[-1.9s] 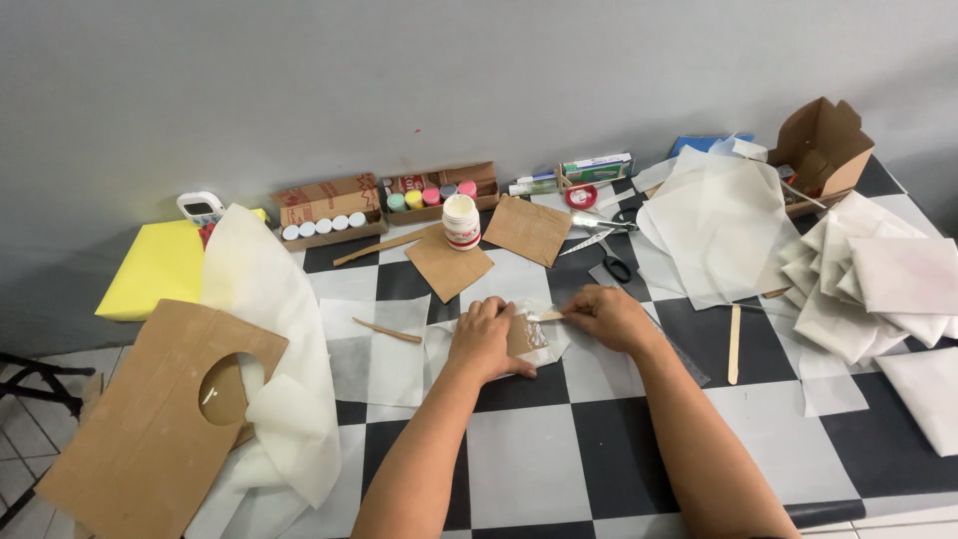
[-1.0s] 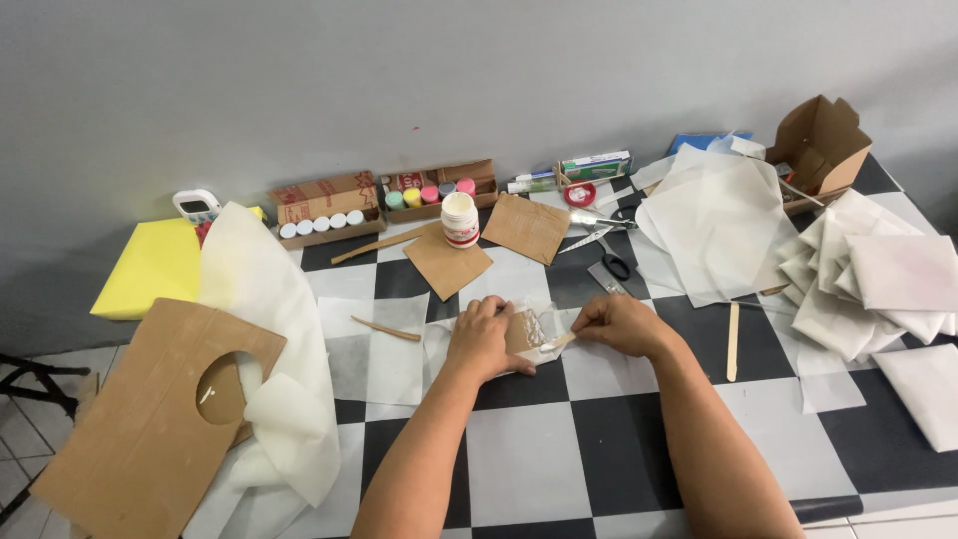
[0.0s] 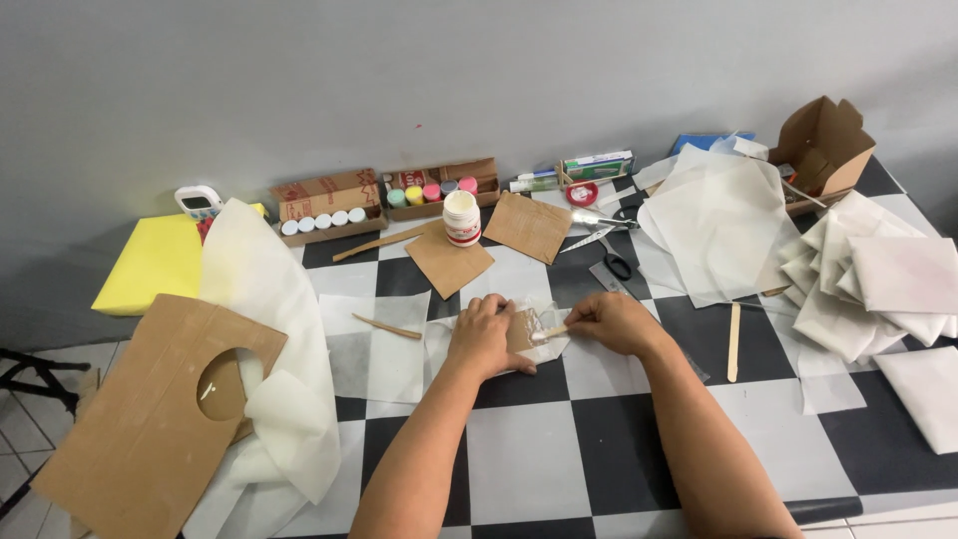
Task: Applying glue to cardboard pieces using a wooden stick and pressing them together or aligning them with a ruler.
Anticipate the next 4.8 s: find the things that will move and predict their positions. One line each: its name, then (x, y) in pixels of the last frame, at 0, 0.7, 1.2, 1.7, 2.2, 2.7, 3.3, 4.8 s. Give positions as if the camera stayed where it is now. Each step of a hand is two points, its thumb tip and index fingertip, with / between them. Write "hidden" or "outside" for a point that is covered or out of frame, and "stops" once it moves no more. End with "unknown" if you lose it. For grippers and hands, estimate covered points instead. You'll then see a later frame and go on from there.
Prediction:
glue-tipped wooden stick: (561, 329) (534, 243) (471, 203) stops
clear plastic ruler: (612, 284) (612, 284) (612, 284) (623, 311) (609, 360) (582, 359) (540, 339) (531, 337)
left hand: (537, 372)/(511, 306) (534, 369)/(511, 312) (532, 362)/(512, 308) (536, 348)/(507, 302) (536, 348)/(507, 302) (537, 347)/(508, 301) (544, 349)/(508, 302) (542, 356)/(509, 300)
right hand: (574, 329)/(568, 327) (559, 255)/(548, 244) (478, 206)/(465, 192) (636, 334)/(631, 324) (628, 357)/(611, 344) (590, 353)/(579, 326) (573, 353)/(555, 336) (568, 355)/(558, 358)

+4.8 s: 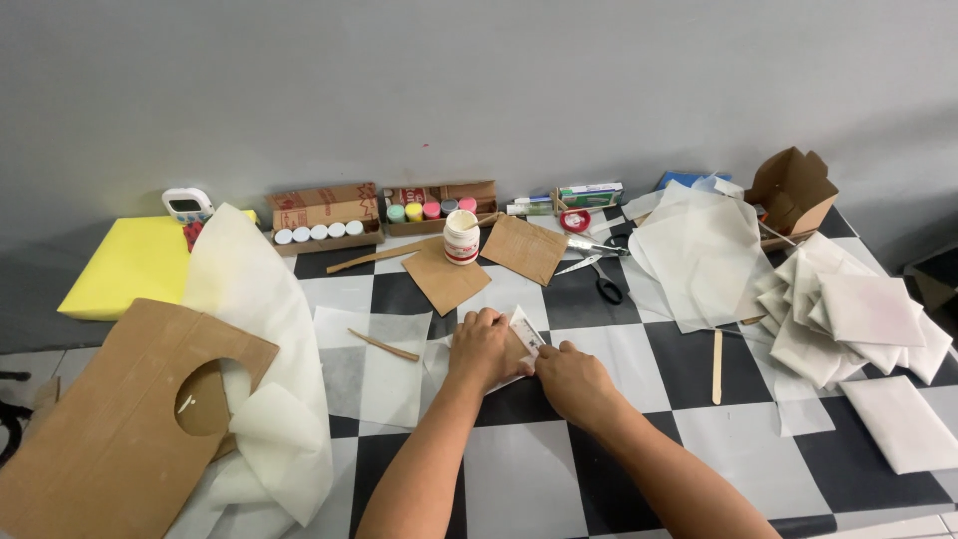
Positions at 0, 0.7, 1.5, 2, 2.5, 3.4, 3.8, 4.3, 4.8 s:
clear plastic ruler: (545, 353) (540, 347) (549, 350) (563, 370) (605, 372) (587, 349) (606, 356) (608, 348) (612, 347)
right hand: (560, 375)/(550, 378) (555, 369)/(537, 358) (583, 371)/(551, 363) (602, 402)/(558, 384) (624, 386)/(596, 358) (578, 352)/(570, 333) (587, 359)/(572, 347) stops

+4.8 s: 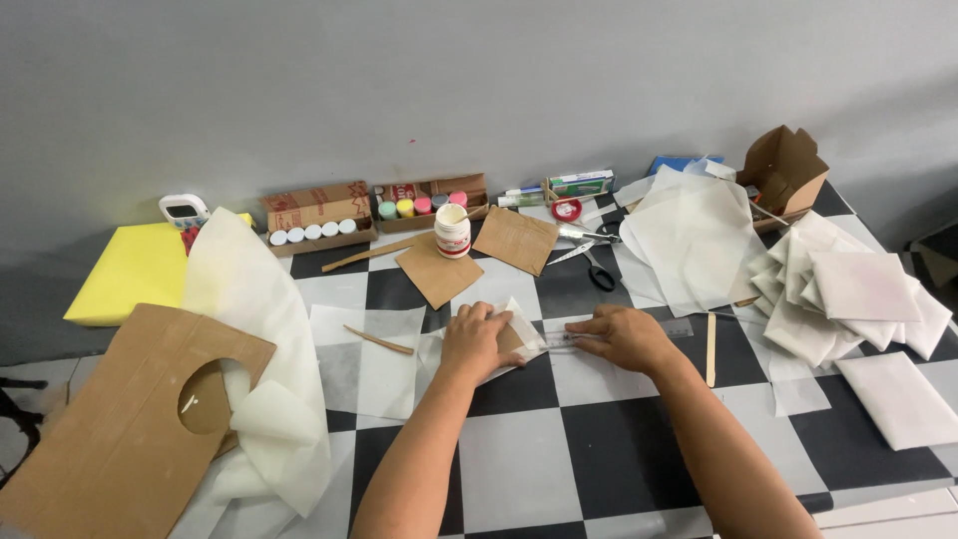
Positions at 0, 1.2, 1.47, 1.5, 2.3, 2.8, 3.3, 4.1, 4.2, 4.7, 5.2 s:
cardboard piece wrapped in white paper: (504, 340) (505, 341) (504, 339) (505, 339) (499, 340) (498, 341) (499, 342) (500, 341) (500, 341) (494, 349) (484, 362)
clear plastic ruler: (606, 334) (609, 333) (609, 328) (610, 328) (608, 338) (580, 308) (571, 303) (566, 342) (567, 342) (596, 329) (636, 339)
left hand: (525, 361)/(509, 316) (524, 361)/(509, 316) (523, 360)/(508, 316) (523, 360)/(508, 316) (518, 366)/(502, 306) (520, 368)/(500, 314) (516, 369)/(502, 308) (522, 368)/(508, 321) (522, 370)/(510, 322) (509, 374)/(508, 328) (471, 342)/(472, 315)
right hand: (576, 342)/(570, 328) (568, 347)/(556, 337) (566, 346)/(550, 337) (565, 347)/(550, 336) (568, 345)/(557, 333) (546, 313)/(536, 304) (539, 315)/(529, 307) (550, 331)/(525, 312) (550, 330)/(526, 312) (565, 310)/(556, 297) (539, 318)/(526, 310)

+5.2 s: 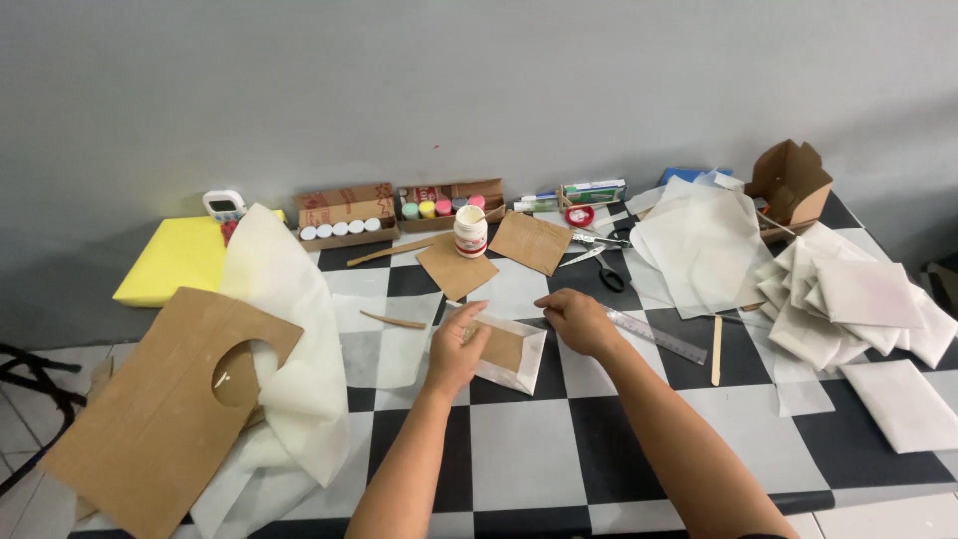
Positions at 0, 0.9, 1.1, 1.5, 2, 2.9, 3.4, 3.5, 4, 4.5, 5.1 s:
cardboard piece wrapped in white paper: (497, 349) (517, 348) (516, 340) (515, 329) (518, 325) (515, 327) (515, 326) (514, 328) (512, 332) stops
clear plastic ruler: (647, 332) (647, 332) (632, 322) (626, 319) (573, 313) (551, 313) (612, 299) (619, 316) (609, 338) (687, 319) (683, 319)
left hand: (485, 330)/(487, 305) (544, 392)/(508, 332) (532, 377)/(509, 325) (539, 348)/(500, 313) (529, 345)/(500, 314) (534, 345)/(501, 314) (534, 344)/(501, 314) (538, 339)/(501, 315) (525, 367)/(507, 324) (527, 368)/(509, 314) (521, 365)/(502, 317)
right hand: (551, 313)/(538, 305) (582, 383)/(575, 378) (622, 330)/(620, 318) (624, 330)/(633, 307) (574, 317)/(563, 287) (563, 321)/(543, 302) (620, 305)/(605, 284) (629, 323)/(611, 304) (615, 350)/(598, 332) (623, 312)/(618, 284) (524, 287)/(515, 277)

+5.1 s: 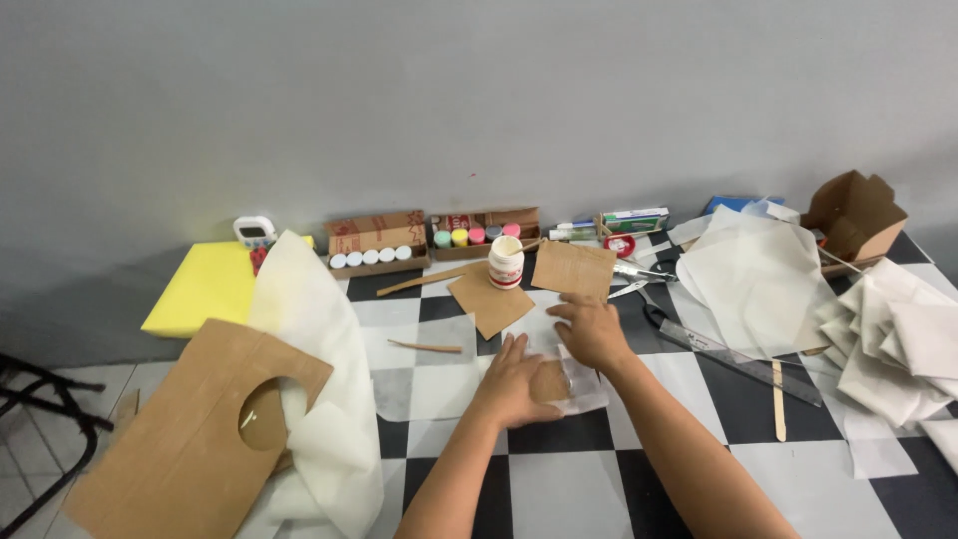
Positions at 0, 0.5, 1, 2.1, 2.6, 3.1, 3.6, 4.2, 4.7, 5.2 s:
plain cardboard rectangle: (573, 269) (594, 252) (752, 263) (683, 215) stops
clean wooden popsicle stick: (778, 400) (778, 400) (778, 400) (725, 392) (599, 348) (588, 360) (587, 365) (582, 368) (607, 370) (587, 360)
left hand: (563, 415)/(539, 360) (492, 326)/(498, 325) (486, 333)/(481, 348) (563, 403)/(539, 352) (557, 436)/(544, 353) (560, 427)/(551, 356) stops
right hand: (561, 325)/(551, 315) (594, 279)/(612, 263) (678, 282)/(730, 262) (748, 406)/(743, 404) (612, 355)/(609, 352) (596, 361)/(599, 364) (597, 370)/(596, 371) (595, 372)/(586, 370) (624, 371)/(616, 366) (603, 363)/(595, 359)

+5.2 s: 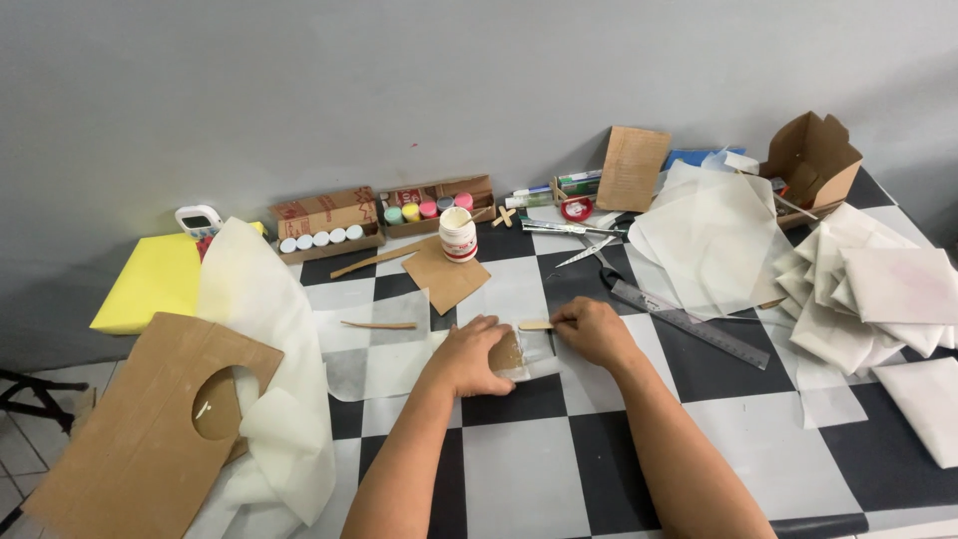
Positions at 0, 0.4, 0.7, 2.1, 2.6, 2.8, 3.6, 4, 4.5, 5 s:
clean wooden popsicle stick: (545, 325) (537, 330) (540, 327) (535, 326) (581, 354) (567, 353) (570, 339) (566, 359) (550, 353) (554, 348)
right hand: (560, 327)/(553, 324) (551, 335)/(544, 330) (555, 326)/(548, 323) (546, 332)/(537, 327) (603, 353)/(590, 350) (587, 354)/(576, 351) (588, 339)/(578, 335) (584, 356)/(573, 352) (561, 352)/(551, 347) (562, 348)/(559, 342)

